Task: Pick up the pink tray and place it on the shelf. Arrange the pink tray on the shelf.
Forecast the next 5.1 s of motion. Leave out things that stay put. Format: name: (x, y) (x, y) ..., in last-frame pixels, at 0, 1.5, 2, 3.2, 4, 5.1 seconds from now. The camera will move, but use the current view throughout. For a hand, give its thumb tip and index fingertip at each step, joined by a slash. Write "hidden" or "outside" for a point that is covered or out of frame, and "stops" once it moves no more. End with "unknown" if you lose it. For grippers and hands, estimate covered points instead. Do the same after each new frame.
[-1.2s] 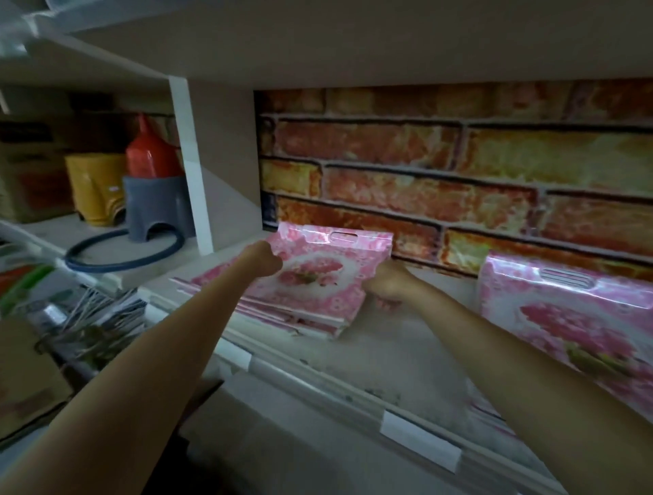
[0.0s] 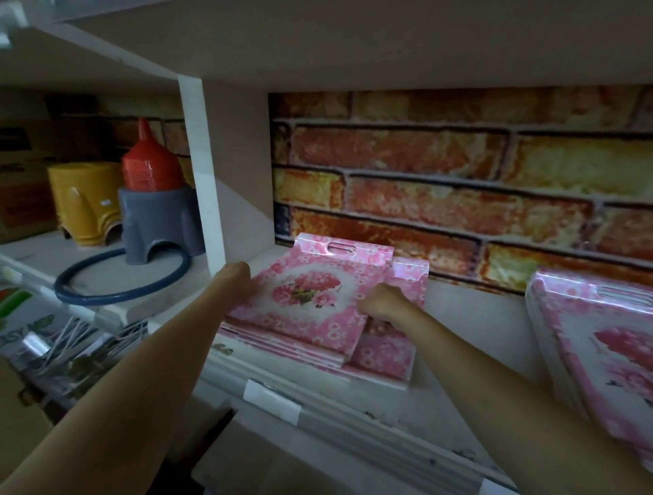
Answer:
small pink floral tray stack: (304, 296) (324, 302) (317, 302) (303, 293) (279, 278) (278, 275)
left hand: (259, 278)/(241, 283) (262, 288)/(253, 293) (259, 287)/(250, 289) (236, 304)/(219, 299) (358, 290)/(319, 265) outside
right hand: (366, 307)/(369, 313) (373, 307)/(375, 323) (364, 313)/(368, 326) (356, 312)/(357, 324) (397, 278)/(407, 299) outside

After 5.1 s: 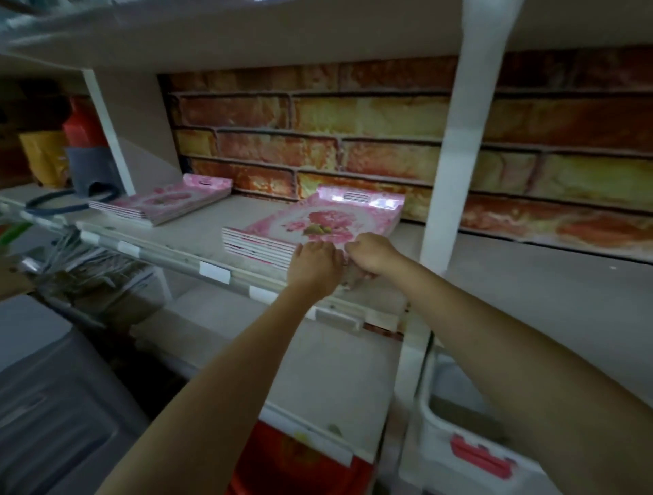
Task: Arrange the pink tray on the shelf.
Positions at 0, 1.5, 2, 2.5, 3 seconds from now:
large pink floral tray stack: (318, 227) (346, 224) (292, 215) (242, 205) (231, 200)
left hand: (334, 250)/(327, 255) (313, 245)/(266, 239) (261, 235)/(228, 242) (215, 219)/(182, 225) (213, 211)/(187, 210)
right hand: (346, 244)/(350, 260) (355, 242)/(350, 241) (302, 232)/(303, 228) (261, 221)/(261, 221) (254, 220)/(254, 218)

